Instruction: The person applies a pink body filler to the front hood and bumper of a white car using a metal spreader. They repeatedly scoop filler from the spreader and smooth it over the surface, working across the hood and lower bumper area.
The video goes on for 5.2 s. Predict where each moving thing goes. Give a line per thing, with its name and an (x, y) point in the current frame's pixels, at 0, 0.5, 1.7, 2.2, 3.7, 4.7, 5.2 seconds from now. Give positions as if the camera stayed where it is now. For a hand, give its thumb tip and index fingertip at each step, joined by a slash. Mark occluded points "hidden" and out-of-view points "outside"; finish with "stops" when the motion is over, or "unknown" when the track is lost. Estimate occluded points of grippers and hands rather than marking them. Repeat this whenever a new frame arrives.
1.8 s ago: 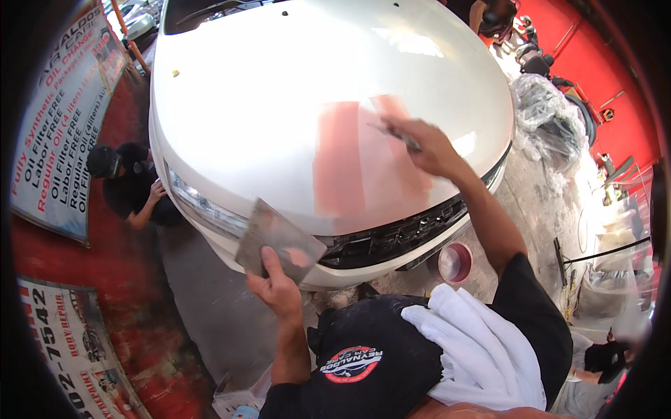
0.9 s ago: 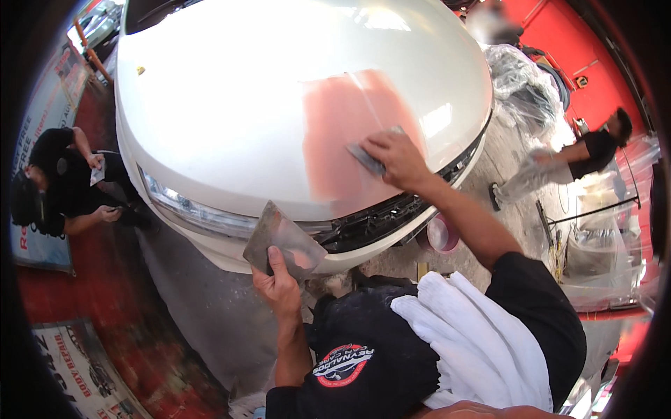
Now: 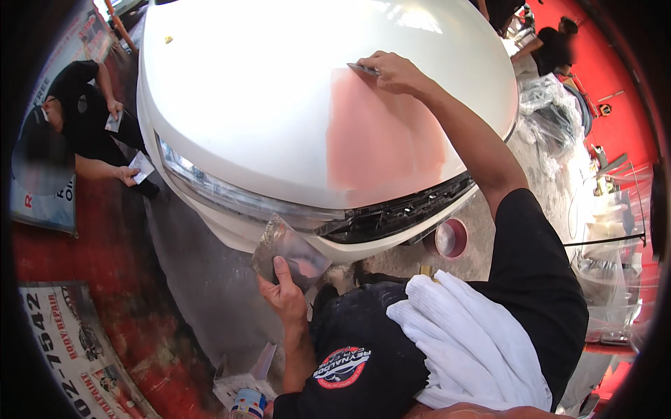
metal plate holding pink filler: (289, 255) (294, 229) (291, 203) (324, 244) (324, 228) (371, 216) (363, 245)
metal filler spreader: (364, 69) (400, 190) (424, 145) (385, 68) (387, 99) (416, 201) (380, 61)
left hand: (278, 258)/(273, 244) (282, 232)/(283, 220) (272, 212)/(258, 192) (313, 244)/(308, 231) (312, 229)/(312, 216) (355, 206)/(354, 193) (348, 243)/(340, 227)
right hand: (380, 76)/(358, 65) (395, 208)/(382, 187) (424, 158)/(410, 138) (402, 69)/(382, 61) (392, 103)/(377, 92) (420, 235)/(406, 223) (396, 64)/(374, 55)

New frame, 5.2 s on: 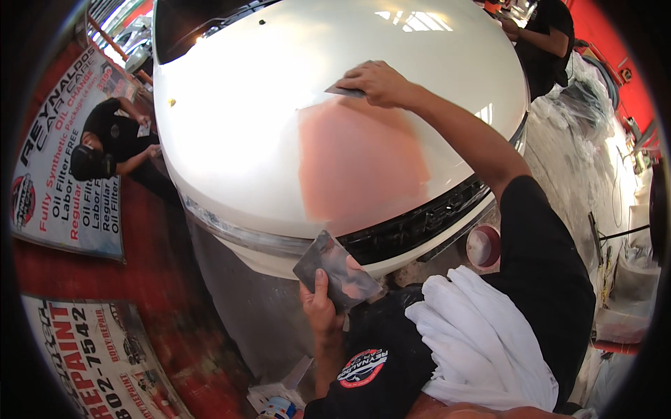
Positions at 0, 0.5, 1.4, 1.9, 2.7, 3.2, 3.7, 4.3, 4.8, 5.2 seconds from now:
metal plate holding pink filler: (335, 272) (342, 270) (388, 249) (404, 240) (337, 254) (349, 244) (346, 245) (348, 237) (337, 240) (376, 259)
metal filler spreader: (347, 89) (410, 130) (426, 251) (440, 236) (445, 195) (446, 206) (452, 193) (446, 207) (578, 234) (420, 261)
left hand: (319, 271)/(316, 256) (324, 266)/(324, 254) (379, 240)/(376, 228) (398, 237)/(392, 221) (324, 254)/(314, 239) (338, 243)/(331, 230) (334, 245)/(328, 232) (336, 235)/(331, 222) (324, 234)/(314, 217) (365, 247)/(365, 236)
right hand: (364, 88)/(341, 85) (426, 141)/(404, 132) (422, 280)/(415, 263) (440, 263)/(426, 246) (440, 210)/(428, 195) (442, 221)/(431, 204) (448, 209)/(437, 191) (442, 222)/(432, 205) (551, 237)/(575, 219) (411, 289)/(404, 272)

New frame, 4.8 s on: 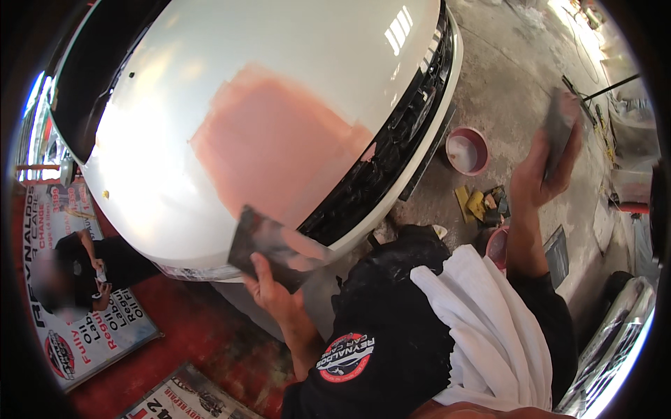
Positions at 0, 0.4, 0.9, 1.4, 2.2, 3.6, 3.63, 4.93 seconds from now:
metal plate holding pink filler: (276, 249) (330, 243) (255, 277) (289, 300) (339, 281) (306, 330) (292, 334) (267, 326)
metal filler spreader: (561, 128) (375, 224) (383, 226) (324, 279) (409, 244) (350, 318) (351, 319) (317, 252)
left hand: (257, 254)/(246, 237) (310, 238)/(308, 224) (235, 283)/(236, 266) (280, 300)/(284, 288) (340, 283)/(327, 266) (295, 330)/(289, 316) (289, 334)/(281, 321) (262, 330)/(254, 320)
right hand: (525, 140)/(550, 108) (382, 255)/(359, 248) (392, 240)/(378, 220) (341, 295)/(310, 287) (418, 249)/(398, 238) (369, 316)/(346, 316) (366, 317)/(343, 316) (325, 260)/(300, 255)

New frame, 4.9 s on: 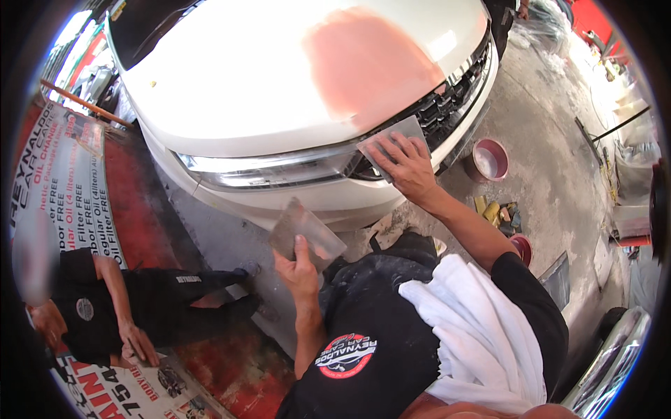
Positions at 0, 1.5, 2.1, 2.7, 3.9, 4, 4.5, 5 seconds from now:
metal plate holding pink filler: (306, 235) (319, 223) (310, 220) (313, 217) (314, 219) (315, 218) (316, 211) (321, 204)
metal filler spreader: (393, 148) (386, 134) (373, 132) (374, 126) (377, 126) (375, 127) (379, 120) (388, 129)
left hand: (299, 237)/(291, 224) (315, 226)/(314, 215) (307, 222)/(307, 212) (310, 221)/(308, 209) (312, 220)/(307, 205) (313, 219)/(307, 205) (314, 213)/(309, 199) (318, 205)/(312, 191)
right hand: (395, 164)/(377, 145) (390, 149)/(367, 135) (374, 149)/(351, 137) (373, 142)/(350, 127) (374, 143)/(351, 128) (374, 146)/(351, 134) (377, 139)/(355, 124) (385, 151)/(364, 142)

